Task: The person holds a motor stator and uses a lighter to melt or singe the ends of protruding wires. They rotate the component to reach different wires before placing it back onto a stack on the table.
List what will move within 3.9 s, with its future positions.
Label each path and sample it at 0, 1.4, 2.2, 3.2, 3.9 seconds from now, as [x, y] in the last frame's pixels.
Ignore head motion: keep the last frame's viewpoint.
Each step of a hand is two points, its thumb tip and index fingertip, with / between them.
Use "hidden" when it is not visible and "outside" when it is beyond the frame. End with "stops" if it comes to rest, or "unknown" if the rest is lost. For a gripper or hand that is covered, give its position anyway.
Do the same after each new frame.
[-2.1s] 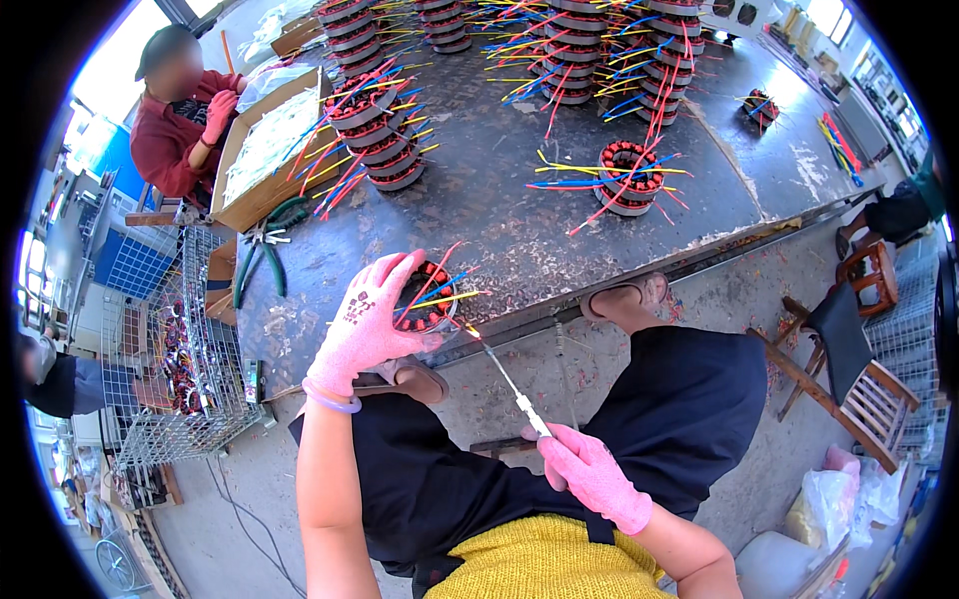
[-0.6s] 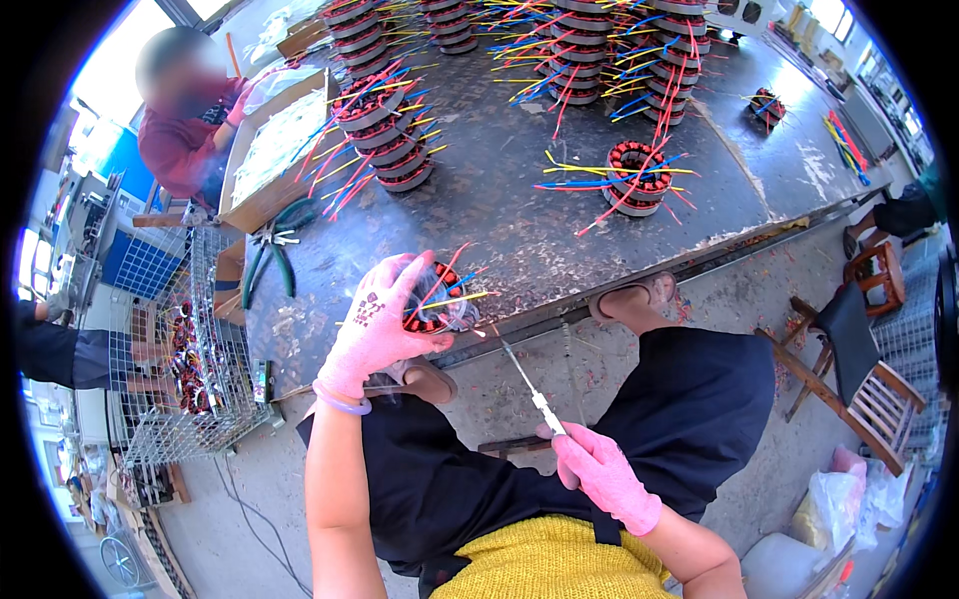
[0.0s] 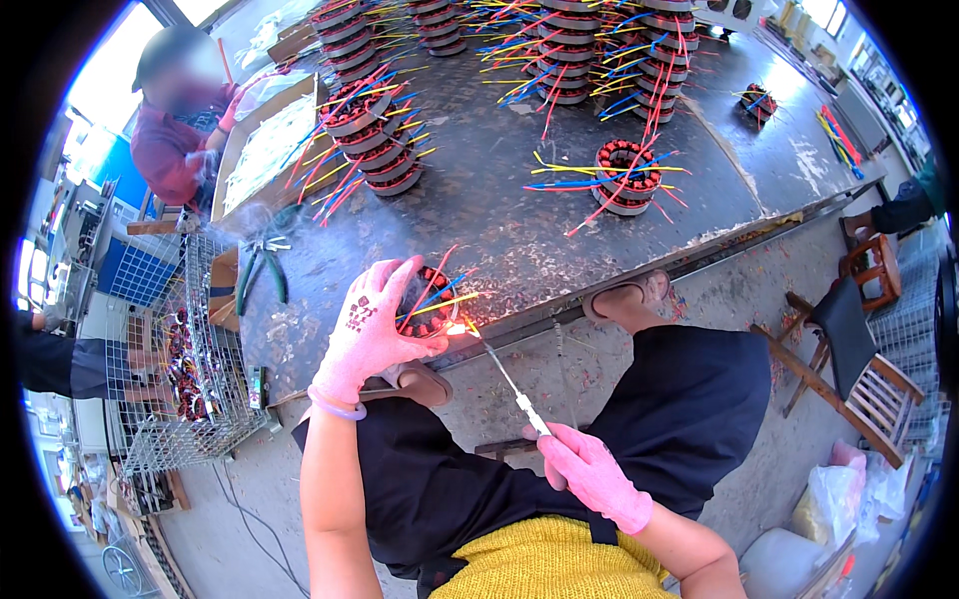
white-handled torch lighter: [526, 406] [588, 374] [551, 392] [537, 401] [537, 400]
right hand: [543, 441]/[524, 434] [600, 417]/[578, 407] [568, 431]/[550, 422] [555, 439]/[535, 432] [555, 439]/[534, 430]

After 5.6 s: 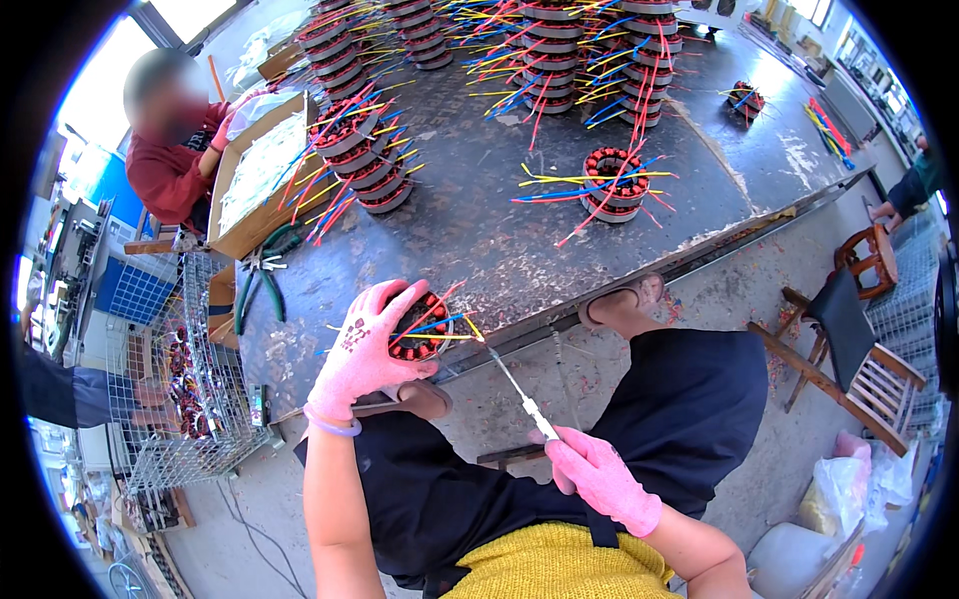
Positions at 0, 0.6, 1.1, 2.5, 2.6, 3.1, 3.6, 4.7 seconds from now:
white-handled torch lighter: [532, 409] [530, 409] [530, 409] [535, 408] [537, 409] [523, 428] stops

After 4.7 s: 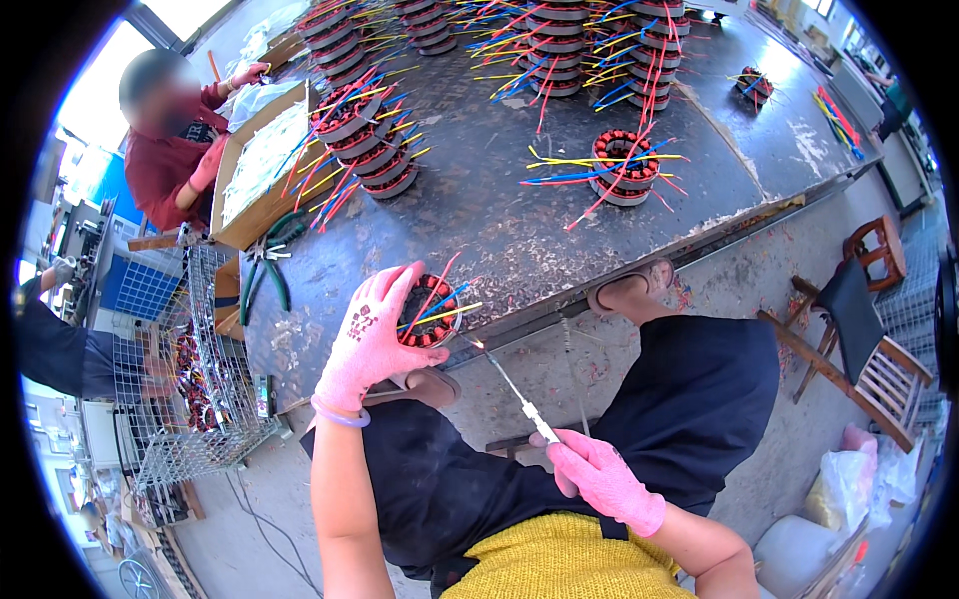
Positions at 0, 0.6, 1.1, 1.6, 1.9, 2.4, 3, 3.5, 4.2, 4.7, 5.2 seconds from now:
white-handled torch lighter: [532, 413] [532, 413] [535, 413] [532, 414] [541, 411] [547, 394] [539, 394] stops
right hand: [551, 449]/[532, 442] [550, 450]/[531, 441] [554, 449]/[533, 441] [552, 449]/[531, 445] [559, 447]/[538, 441] [566, 432]/[545, 425] [561, 433]/[540, 424] stops

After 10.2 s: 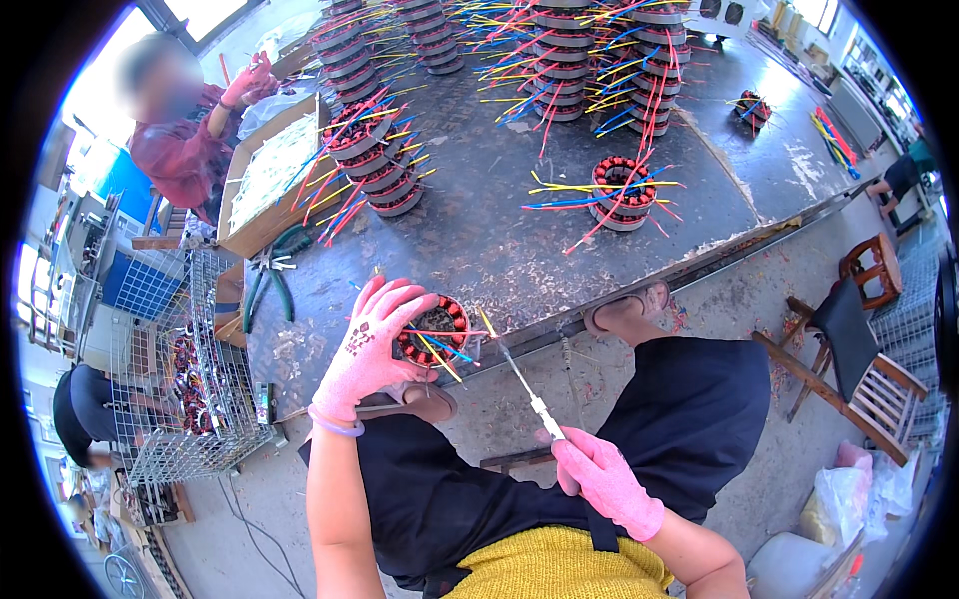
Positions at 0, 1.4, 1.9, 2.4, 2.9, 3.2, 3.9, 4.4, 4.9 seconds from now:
motor stator with colored wires: [432, 332] [433, 335] [434, 334] [433, 335] [432, 334] [435, 334] [304, 114] [342, 119] [350, 105]
white-handled torch lighter: [539, 409] [539, 406] [538, 406] [538, 406] [538, 405] [549, 403] [611, 368] [613, 364] [653, 358]
left hand: [426, 375]/[434, 298] [431, 377]/[433, 301] [430, 378]/[431, 302] [431, 378]/[432, 302] [430, 377]/[432, 302] [438, 375]/[434, 301] [328, 144]/[291, 102] [357, 144]/[332, 105] [560, 227]/[534, 156]
right hand: [559, 446]/[537, 436] [556, 442]/[535, 437] [555, 441]/[535, 437] [554, 441]/[534, 435] [554, 441]/[534, 435] [566, 438]/[543, 432] [625, 402]/[624, 433] [629, 397]/[627, 433] [669, 397]/[635, 392]

